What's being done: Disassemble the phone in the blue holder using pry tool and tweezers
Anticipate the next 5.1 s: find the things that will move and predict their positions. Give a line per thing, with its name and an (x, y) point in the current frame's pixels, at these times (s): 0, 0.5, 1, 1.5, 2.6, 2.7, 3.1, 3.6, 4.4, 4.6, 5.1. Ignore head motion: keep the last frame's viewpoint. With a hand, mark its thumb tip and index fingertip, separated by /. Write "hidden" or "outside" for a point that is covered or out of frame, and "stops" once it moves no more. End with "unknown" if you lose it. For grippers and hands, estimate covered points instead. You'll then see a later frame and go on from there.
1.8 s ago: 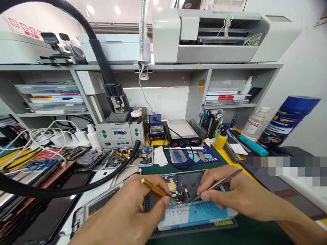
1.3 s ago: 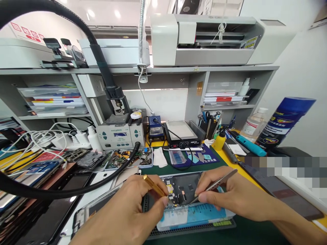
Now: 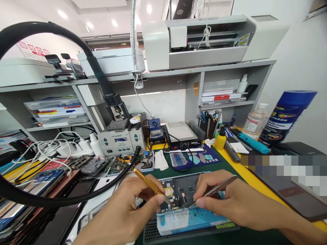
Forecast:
gold-handled pry tool: (151, 186) (160, 193) (161, 192) (162, 192) (160, 192) (163, 192) (163, 193) (166, 194) (163, 194) (161, 193) (161, 191)
left hand: (162, 194)/(163, 200) (170, 202)/(174, 204) (170, 201)/(172, 202) (170, 202)/(173, 203) (170, 200)/(173, 206) (172, 203)/(175, 207) (173, 202)/(176, 208) (172, 207)/(175, 207) (172, 205)/(177, 208) (169, 203)/(173, 205) (168, 204)/(171, 211)
right hand: (194, 201)/(200, 208) (193, 200)/(200, 208) (193, 200)/(199, 207) (189, 202)/(192, 207) (191, 198)/(196, 207) (191, 197)/(197, 206) (191, 198)/(197, 206) (190, 196)/(197, 205) (192, 201)/(194, 205) stops

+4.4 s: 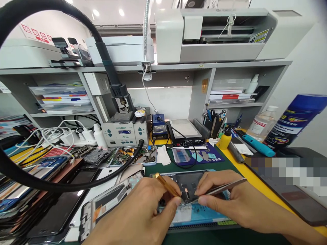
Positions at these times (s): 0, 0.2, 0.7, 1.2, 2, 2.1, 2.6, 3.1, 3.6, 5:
left hand: (177, 198)/(181, 202) (174, 197)/(177, 199) (173, 198)/(175, 205) (174, 196)/(177, 203) (174, 196)/(179, 204) stops

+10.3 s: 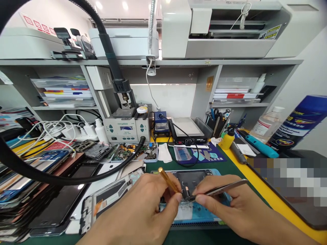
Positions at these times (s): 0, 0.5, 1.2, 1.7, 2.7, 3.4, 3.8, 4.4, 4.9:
right hand: (198, 195)/(195, 200) (196, 198)/(192, 200) stops

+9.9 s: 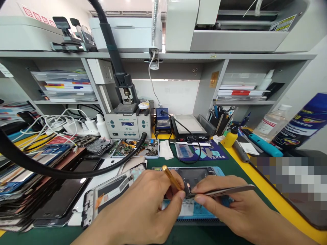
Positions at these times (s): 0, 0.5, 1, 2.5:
left hand: (181, 192)/(184, 194) (181, 192)/(183, 198) (180, 192)/(182, 203) (179, 188)/(185, 193)

